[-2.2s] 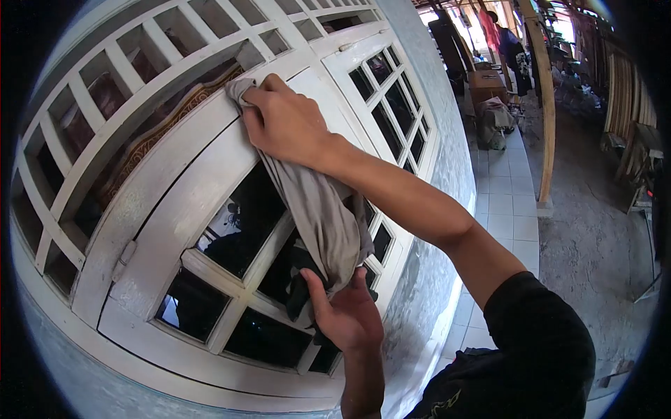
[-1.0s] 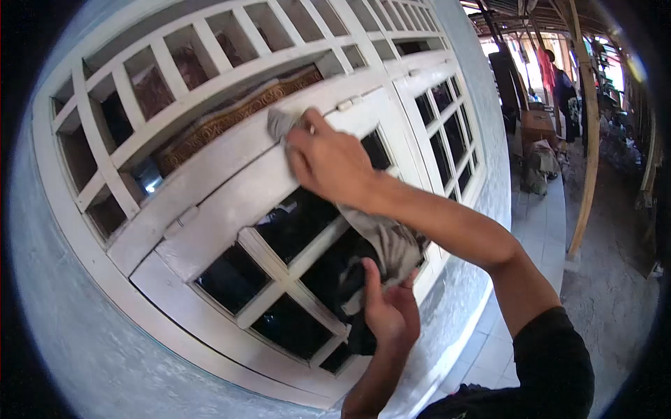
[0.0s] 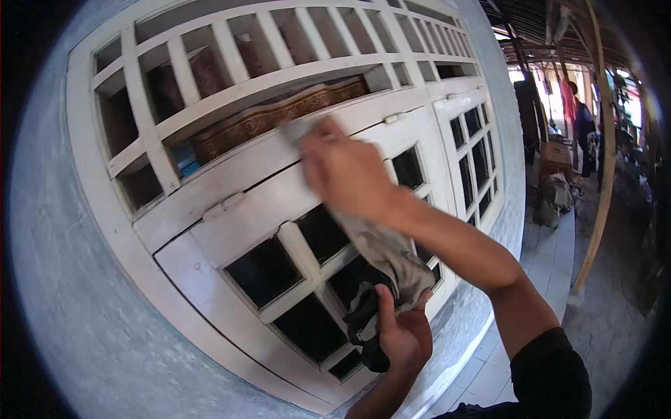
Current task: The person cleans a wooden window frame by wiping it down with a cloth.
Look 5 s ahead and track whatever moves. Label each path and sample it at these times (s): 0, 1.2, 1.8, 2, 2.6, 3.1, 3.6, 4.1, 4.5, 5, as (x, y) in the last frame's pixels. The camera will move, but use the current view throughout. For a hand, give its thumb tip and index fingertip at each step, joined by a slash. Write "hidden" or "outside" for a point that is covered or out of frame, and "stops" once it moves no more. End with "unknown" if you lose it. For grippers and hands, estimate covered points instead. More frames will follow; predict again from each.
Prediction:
grey and black cloth: (386, 255) (385, 399) (380, 414) (380, 412) (378, 417) (381, 418) outside (367, 418) (379, 398) (380, 333)
left hand: (377, 292)/(386, 271) outside/(354, 417) outside outside outside outside outside outside outside (362, 373)/(360, 355)
right hand: (315, 159)/(313, 152) (416, 364)/(407, 359) (412, 383)/(409, 385) (408, 386)/(405, 383) (414, 398)/(411, 399) (413, 395)/(412, 386) (415, 395)/(410, 396) (406, 392)/(407, 388) (395, 381)/(398, 346) (352, 261)/(342, 239)

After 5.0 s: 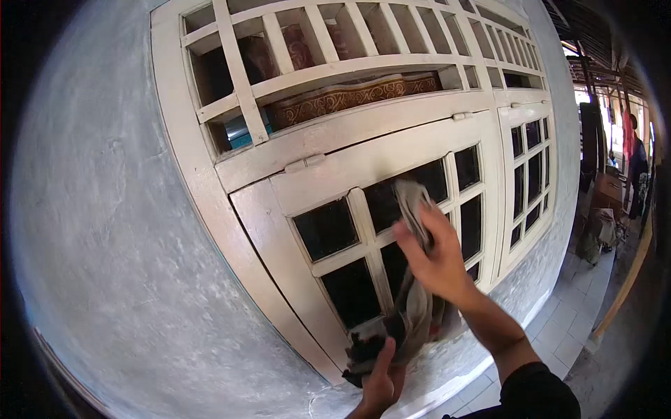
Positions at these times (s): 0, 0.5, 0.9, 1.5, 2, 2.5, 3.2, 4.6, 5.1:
grey and black cloth: (415, 304) (381, 228) (395, 249) (383, 260) (397, 259) (374, 272) (376, 264) (452, 236) (484, 230)
left hand: (387, 342)/(390, 326) (345, 261)/(364, 230) (356, 274)/(370, 250) (359, 278)/(372, 254) (369, 278)/(376, 255) (350, 284)/(360, 259) (355, 283)/(363, 258) (429, 248)/(441, 231) (467, 230)/(475, 217)
right hand: (408, 230)/(403, 210) (326, 107)/(317, 78) (351, 132)/(340, 109) (315, 155)/(305, 136) (333, 149)/(319, 132) (292, 162)/(279, 145) (300, 156)/(286, 139) (405, 125)/(398, 111) (426, 125)/(416, 110)

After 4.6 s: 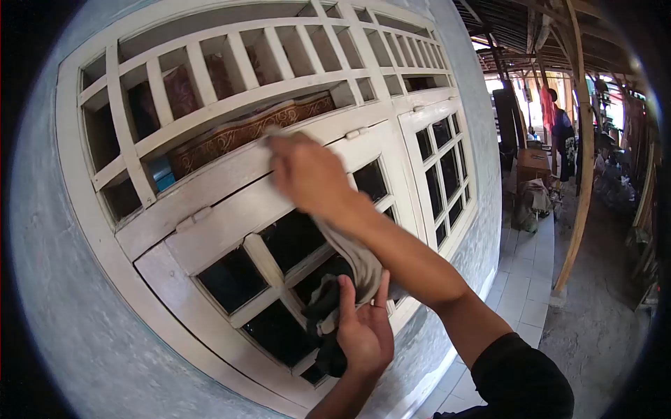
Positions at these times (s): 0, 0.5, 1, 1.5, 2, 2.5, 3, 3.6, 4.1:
grey and black cloth: (359, 264) (393, 250) (400, 228) (406, 219) (393, 223) (349, 243) (321, 288) (291, 323) (257, 327)
left hand: (334, 283)/(348, 260) (373, 255)/(381, 238) (382, 245)/(394, 229) (387, 235)/(401, 223) (370, 245)/(387, 232) (339, 268)/(356, 252) (318, 291)/(332, 270) (287, 321)/(297, 299) (259, 338)/(265, 314)
right hand: (289, 158)/(282, 144) (312, 153)/(301, 139) (351, 133)/(344, 123) (353, 125)/(346, 115) (347, 125)/(340, 115) (290, 153)/(285, 147) (219, 221)/(207, 208) (172, 260)/(168, 248) (140, 257)/(143, 247)

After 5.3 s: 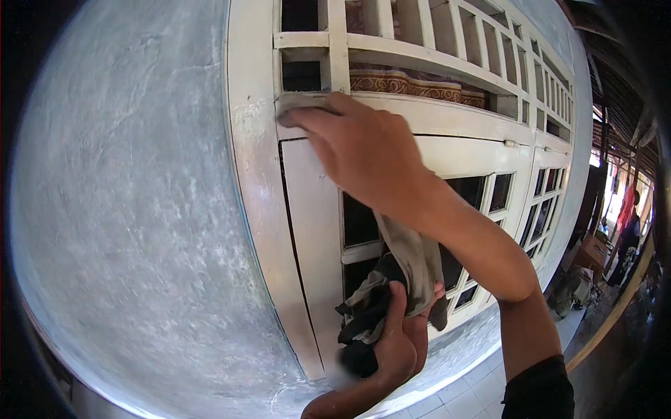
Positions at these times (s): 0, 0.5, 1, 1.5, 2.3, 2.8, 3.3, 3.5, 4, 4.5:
grey and black cloth: (411, 262) (399, 269) (401, 281) (397, 285) (386, 299) (379, 356) (361, 400) (359, 404) (367, 398) (363, 394)
left hand: (391, 286)/(410, 267) (377, 296)/(396, 278) (386, 301)/(400, 285) (380, 304)/(394, 286) (375, 324)/(387, 301) (358, 387)/(361, 378) (331, 406)/(335, 397) (328, 407)/(333, 399) (329, 402)/(334, 395) (329, 399)/(334, 391)
right hand: (326, 131)/(301, 117) (334, 136)/(336, 111) (331, 153)/(333, 132) (312, 163)/(308, 138) (307, 167)/(295, 144) (388, 334)/(377, 321) (400, 382)/(393, 380) (401, 389)/(392, 388) (406, 385)/(397, 383) (408, 389)/(399, 392)

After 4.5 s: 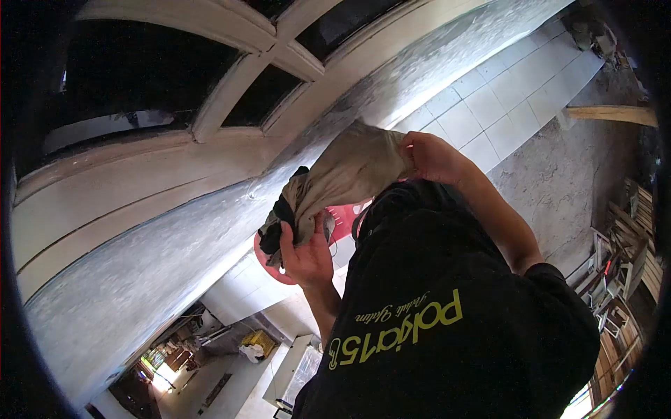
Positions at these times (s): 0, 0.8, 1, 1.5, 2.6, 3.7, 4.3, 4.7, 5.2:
grey and black cloth: (330, 178) (329, 176) (331, 174) (329, 182) (367, 172) hidden hidden hidden hidden
left hand: (278, 228)/(284, 201) (267, 225)/(274, 198) (270, 224)/(276, 197) (286, 217)/(295, 191) (306, 208)/(289, 182) (104, 289)/(102, 185) (82, 345)/(55, 279) (82, 354)/(46, 287) (90, 362)/(56, 306)
right hand: (405, 137)/(390, 144) (397, 143)/(393, 141) (403, 140)/(401, 126) (407, 152)/(395, 124) (445, 90)/(451, 62) unknown

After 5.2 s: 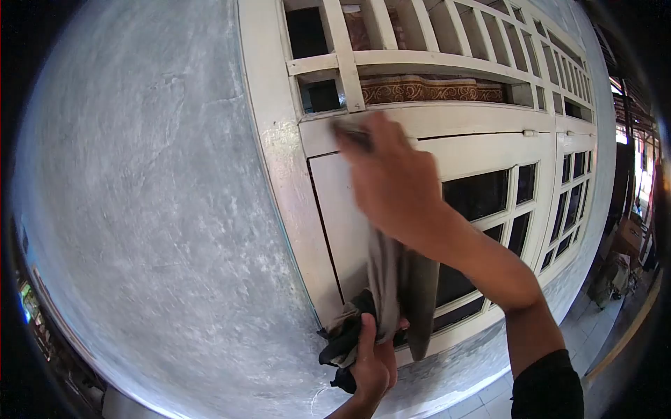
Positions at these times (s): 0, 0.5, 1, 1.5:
grey and black cloth: (390, 278) (402, 284) (389, 320) (387, 379)
left hand: (363, 317)/(378, 299) (379, 321)/(389, 301) (377, 332)/(387, 317) (343, 398)/(346, 386)
right hand: (348, 166)/(342, 144) (355, 171)/(338, 146) (343, 240)/(322, 226) (430, 358)/(434, 340)

